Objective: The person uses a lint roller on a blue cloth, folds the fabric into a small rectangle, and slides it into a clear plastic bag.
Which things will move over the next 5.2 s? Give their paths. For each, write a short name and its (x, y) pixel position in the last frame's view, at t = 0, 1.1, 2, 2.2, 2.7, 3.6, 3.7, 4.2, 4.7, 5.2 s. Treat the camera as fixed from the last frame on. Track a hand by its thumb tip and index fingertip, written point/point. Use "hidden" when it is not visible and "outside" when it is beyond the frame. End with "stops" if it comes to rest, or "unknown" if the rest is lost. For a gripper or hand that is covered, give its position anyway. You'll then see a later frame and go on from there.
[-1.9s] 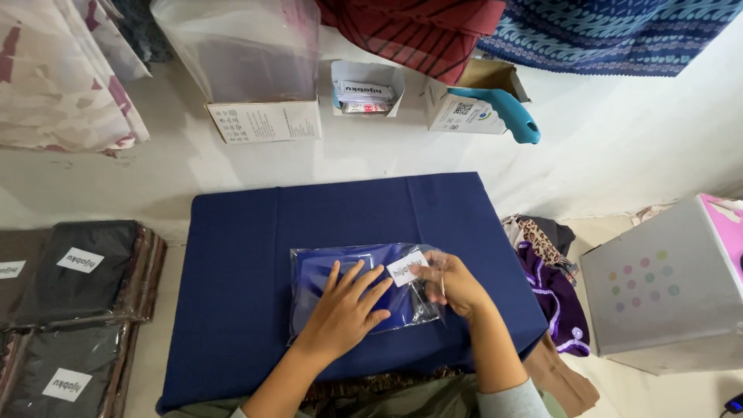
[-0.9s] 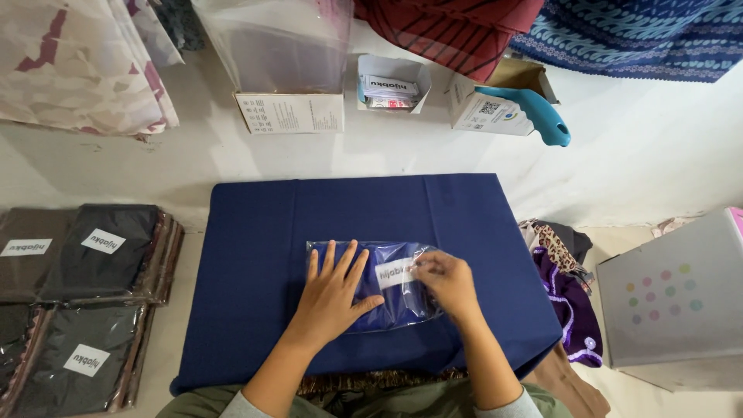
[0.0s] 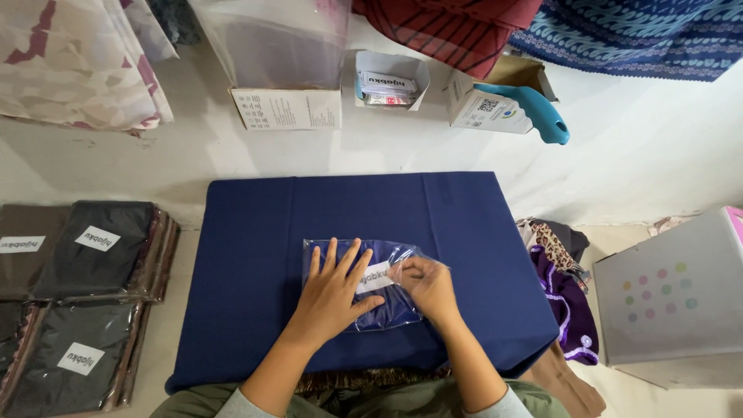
clear plastic bag with folded blue cloth: (369, 286) (383, 278) (406, 304) (396, 276) (376, 260) (381, 253) (381, 252) (374, 247) (370, 252) (368, 251)
white hijabku label card: (374, 276) (364, 284) (425, 312) (415, 282) hidden hidden hidden hidden hidden hidden
left hand: (385, 300)/(370, 251) (409, 250)/(404, 225) (421, 223)/(398, 217) (390, 213)/(365, 207) (347, 318)/(343, 315) (344, 299)/(337, 274) (344, 294)/(335, 257) (385, 240)/(366, 214) (376, 245)/(370, 216) (374, 245)/(369, 217)
right hand: (390, 275)/(391, 269) (452, 287)/(455, 260) (476, 235)/(477, 228) (451, 213)/(457, 203) (428, 302)/(419, 303) (431, 278)/(427, 281) (431, 279)/(427, 280) (412, 254)/(415, 231) (375, 237)/(377, 215) (373, 238)/(375, 217)

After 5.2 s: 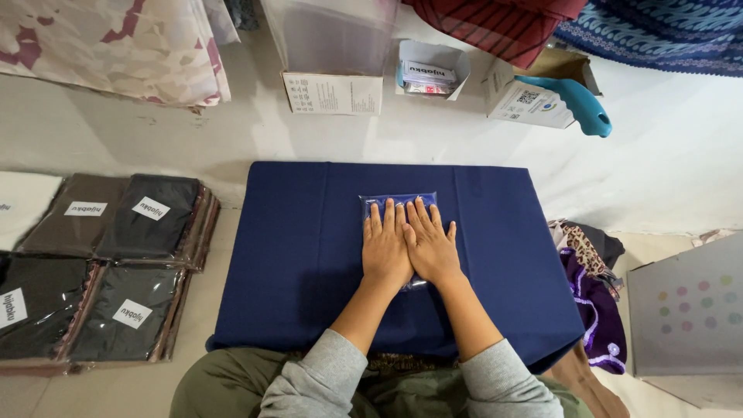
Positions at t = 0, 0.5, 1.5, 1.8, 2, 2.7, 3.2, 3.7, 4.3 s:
clear plastic bag with folded blue cloth: (399, 239) (401, 239) (400, 239) (401, 240) (401, 240) (408, 235) (430, 245) (416, 274) (407, 268)
white hijabku label card: hidden hidden hidden hidden hidden hidden hidden (424, 262) (409, 253)
left hand: (406, 233)/(402, 206) (408, 234)/(403, 207) (405, 227)/(396, 203) (406, 228)/(396, 203) (406, 229)/(397, 204) (411, 289)/(409, 270) (392, 257)/(382, 219) (402, 246)/(400, 221) (409, 262)/(399, 230)
right hand: (405, 226)/(408, 206) (409, 228)/(409, 208) (410, 225)/(408, 201) (411, 226)/(407, 202) (411, 227)/(408, 203) (437, 252)/(439, 223) (461, 253)/(461, 241) (446, 242)/(450, 219) (417, 260)/(415, 229)

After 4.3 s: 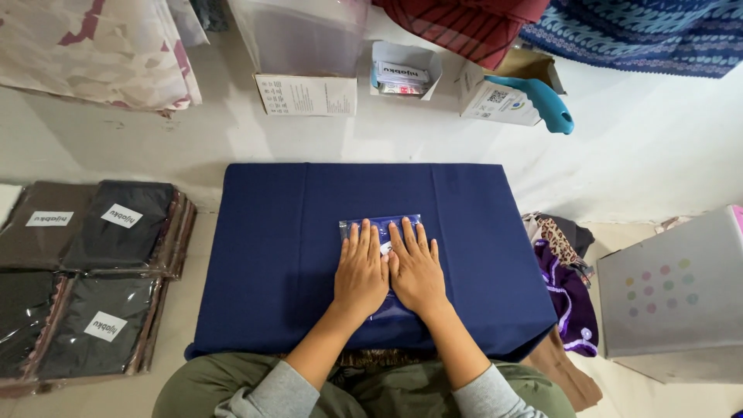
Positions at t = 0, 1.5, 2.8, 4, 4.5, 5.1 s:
clear plastic bag with folded blue cloth: (383, 265) (65, 349) (65, 334) hidden hidden (128, 417)
white hijabku label card: (384, 250) (63, 342) (65, 339) hidden hidden hidden
brown cloth: (563, 374) (563, 374) (563, 374) (563, 374) (572, 359) (545, 325)
left hand: (385, 259)/(374, 228) (81, 346)/(71, 352) (120, 342)/(108, 325) (367, 255)/(359, 223) (390, 269)/(381, 241) (361, 269)/(367, 239)
right hand: (392, 257)/(390, 226) (431, 249)/(431, 225) (425, 249)/(420, 234) (590, 312)/(586, 310) (572, 340)/(570, 338) (480, 286)/(464, 271)

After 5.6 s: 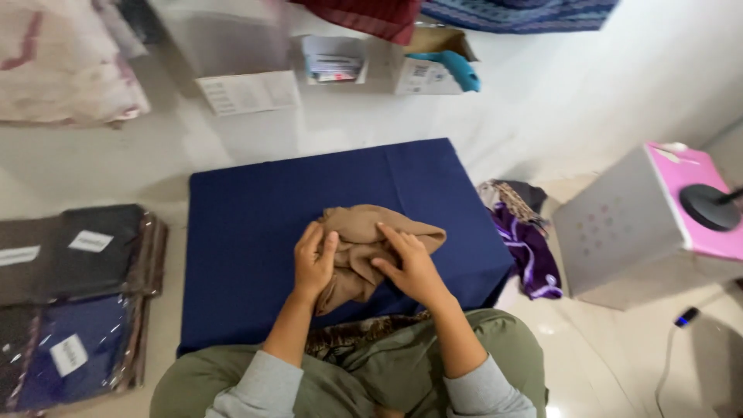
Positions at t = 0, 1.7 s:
brown cloth: (362, 250) (311, 308)
left hand: (333, 235)/(333, 229) (234, 229)/(247, 211)
right hand: (372, 262)/(378, 225) outside

